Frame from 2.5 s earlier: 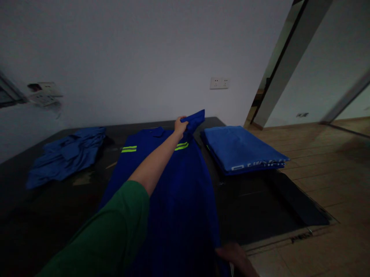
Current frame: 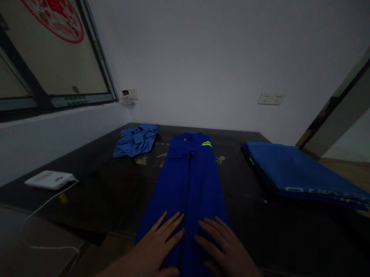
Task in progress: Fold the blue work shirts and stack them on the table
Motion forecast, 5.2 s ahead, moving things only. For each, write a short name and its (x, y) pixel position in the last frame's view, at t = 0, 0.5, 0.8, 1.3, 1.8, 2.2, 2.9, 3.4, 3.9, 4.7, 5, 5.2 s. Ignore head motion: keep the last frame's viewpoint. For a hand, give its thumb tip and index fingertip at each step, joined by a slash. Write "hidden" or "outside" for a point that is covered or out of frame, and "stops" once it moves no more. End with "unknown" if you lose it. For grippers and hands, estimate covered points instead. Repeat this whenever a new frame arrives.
royal blue shirt with reflective stripes: (188, 185) (189, 176) (187, 178) (188, 178) (187, 180) (188, 180) (191, 179) (191, 178) (191, 174) stops
left hand: (176, 270)/(190, 228) (181, 171)/(187, 165) (175, 160)/(182, 154) (177, 162)/(184, 157) (186, 169)/(190, 162) (192, 169)/(193, 163) (197, 169)/(197, 160) (196, 168)/(197, 161) (195, 167)/(197, 164) (191, 164)/(193, 161) (189, 161)/(190, 158) (187, 161)/(189, 158)
right hand: (203, 263)/(195, 242) (208, 219)/(202, 218) (197, 158)/(191, 160) (196, 155)/(194, 156) (191, 157)/(189, 157) (192, 158)/(193, 160) (203, 148)/(205, 145) (207, 142)/(208, 139) (197, 159)/(196, 158) (195, 157)/(195, 159) (192, 155)/(192, 158) (194, 153)/(192, 154)

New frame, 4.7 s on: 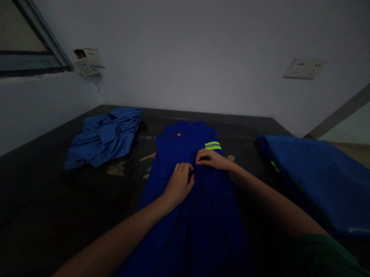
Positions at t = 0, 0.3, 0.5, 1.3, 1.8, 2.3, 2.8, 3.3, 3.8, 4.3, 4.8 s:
royal blue shirt with reflective stripes: (191, 189) (189, 190) (189, 190) (190, 192) (189, 193) (186, 196) (189, 190) (189, 184) stops
left hand: (190, 175)/(194, 172) (186, 171)/(188, 166) (185, 170)/(187, 167) (187, 173)/(191, 169) (186, 172)/(190, 165) (186, 184)/(190, 173) (195, 178)/(194, 173) (192, 181)/(197, 168) stops
right hand: (195, 164)/(196, 166) (190, 159)/(191, 162) (195, 157)/(192, 157) (193, 160)/(191, 161) (193, 163)/(192, 161) (189, 161)/(189, 161) (190, 159)/(191, 150) (206, 133)/(207, 131) (209, 125)/(210, 128) (212, 124)/(214, 124) (202, 135)/(207, 131)

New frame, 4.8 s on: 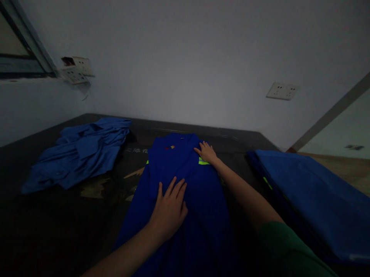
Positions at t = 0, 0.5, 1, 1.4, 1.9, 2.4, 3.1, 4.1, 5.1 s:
royal blue shirt with reflective stripes: (179, 205) (177, 205) (179, 213) (179, 220) (178, 276) outside outside outside hidden
left hand: (180, 201)/(187, 185) (184, 201)/(187, 184) (184, 201)/(186, 183) (184, 200)/(187, 182) outside unknown
right hand: (194, 149)/(199, 144) (199, 143)/(202, 138) (189, 182)/(189, 167) (189, 189)/(188, 174) outside/(177, 250) unknown

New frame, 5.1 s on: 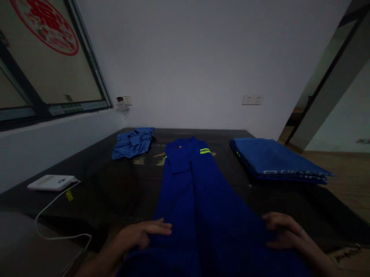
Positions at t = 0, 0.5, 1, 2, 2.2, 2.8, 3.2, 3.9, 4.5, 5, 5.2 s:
royal blue shirt with reflective stripes: (194, 189) (214, 163) (194, 180) (193, 177) (192, 178) (191, 180) (190, 182) (191, 181) (195, 176) (194, 176) (194, 179)
right hand: (268, 236)/(262, 227) (266, 134)/(268, 120) (210, 151)/(211, 150) (211, 150)/(208, 145) (211, 148)/(211, 147) (207, 146)/(206, 145) (206, 149)/(207, 149) (207, 148)/(211, 147) (201, 160)/(205, 154) (204, 153)/(206, 149) (204, 152)/(209, 149)

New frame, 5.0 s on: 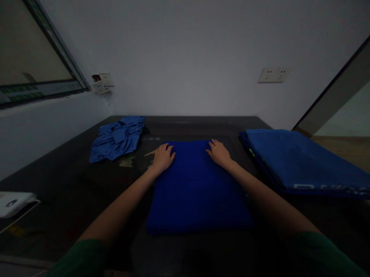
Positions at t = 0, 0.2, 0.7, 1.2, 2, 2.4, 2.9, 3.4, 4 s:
royal blue shirt with reflective stripes: (195, 181) (195, 183) (194, 180) (196, 181) (195, 182) (194, 181) (195, 184) (195, 184) (207, 181)
left hand: (175, 153)/(173, 147) (176, 152)/(171, 145) (194, 184)/(198, 172) (185, 198)/(192, 187) (187, 220)/(199, 203) (204, 230)/(214, 203) (187, 194)/(192, 182) (162, 165)/(163, 163) (182, 154)/(181, 146)
right hand: (207, 151)/(210, 145) (208, 149)/(213, 143) (204, 166)/(200, 156) (218, 184)/(213, 171) (224, 200)/(214, 187) (215, 210)/(206, 191) (221, 205)/(213, 187) (234, 176)/(230, 168) (241, 165)/(231, 155)

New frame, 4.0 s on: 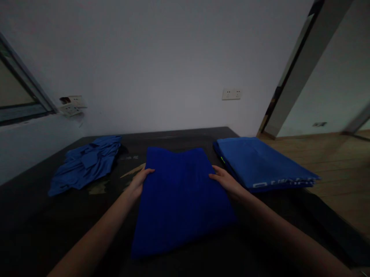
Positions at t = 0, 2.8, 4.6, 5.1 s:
royal blue shirt with reflective stripes: (182, 195) (259, 163) stops
light blue work shirt: (88, 163) (88, 160) (161, 186) (163, 188)
left hand: (157, 171)/(157, 164) (97, 179)/(101, 172) (128, 168)/(133, 171) (136, 177)/(142, 180)
right hand: (210, 174)/(202, 166) (209, 213)/(202, 206) (223, 177)/(224, 178) (225, 166)/(227, 165)

